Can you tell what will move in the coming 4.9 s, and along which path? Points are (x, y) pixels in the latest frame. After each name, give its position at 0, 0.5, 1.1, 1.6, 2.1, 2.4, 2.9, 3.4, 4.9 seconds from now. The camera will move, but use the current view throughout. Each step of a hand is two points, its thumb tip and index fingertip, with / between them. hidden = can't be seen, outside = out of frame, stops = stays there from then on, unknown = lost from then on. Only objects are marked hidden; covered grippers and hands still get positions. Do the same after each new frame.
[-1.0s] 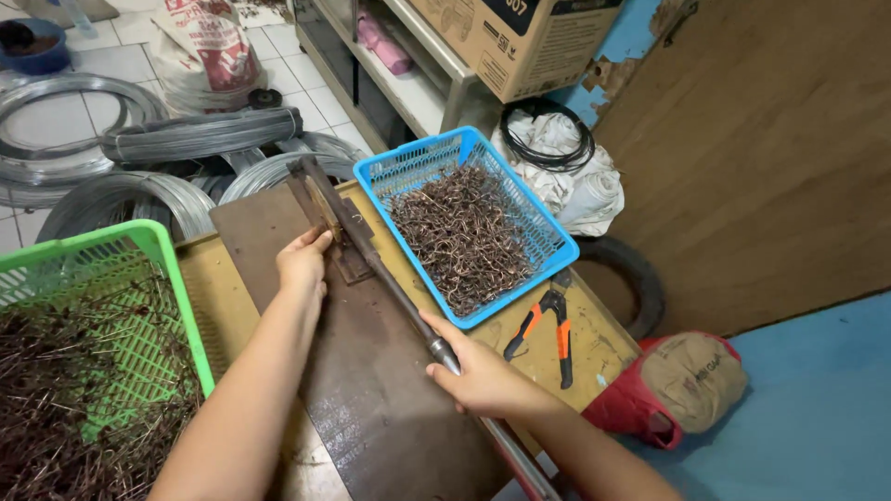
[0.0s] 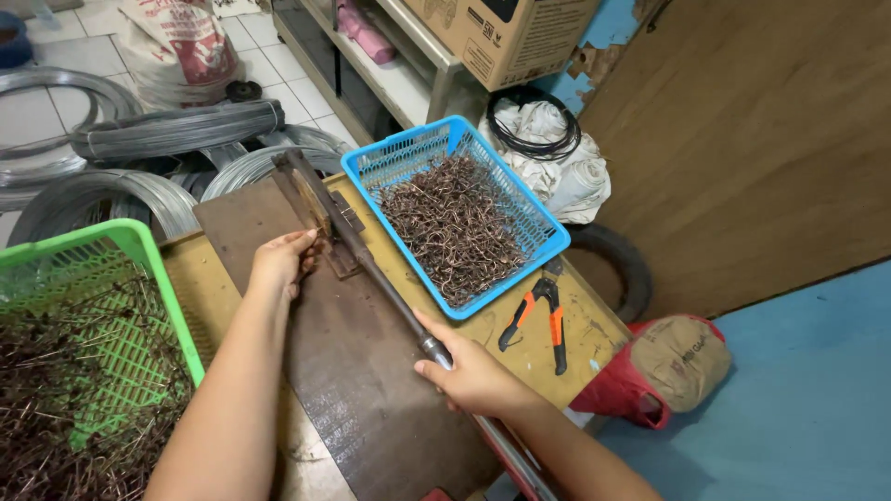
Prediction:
short copper-colored wire piece: (320, 238) (315, 230) (333, 217) (324, 206) (322, 227) stops
left hand: (316, 231)/(313, 233) (313, 223)/(294, 234) (337, 234)/(336, 221) (315, 207)/(317, 190) (437, 272)/(433, 228) (442, 289)/(443, 245) (456, 328)/(465, 275) (458, 326)/(466, 275) (304, 235)/(288, 213)
right hand: (419, 366)/(413, 308) (415, 367)/(412, 312) (410, 369)/(406, 315) (409, 368)/(405, 314) (408, 368)/(405, 316) (403, 371)/(419, 351) (410, 371)/(423, 359) stops

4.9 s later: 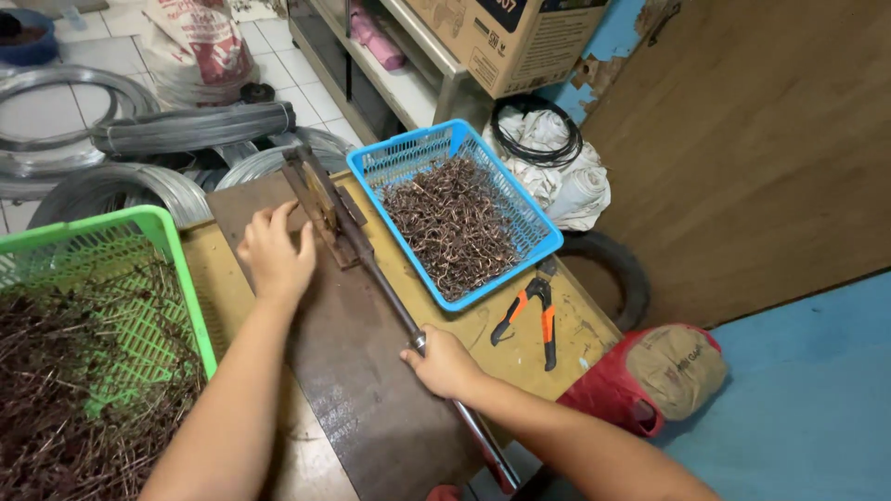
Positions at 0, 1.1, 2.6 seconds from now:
short copper-colored wire piece: (324, 216) (314, 237) (255, 256)
left hand: (308, 227)/(294, 206) (314, 244)/(313, 239) (251, 219)/(253, 223)
right hand: (405, 353)/(420, 350) (403, 358)/(411, 315) (403, 358)/(399, 307)

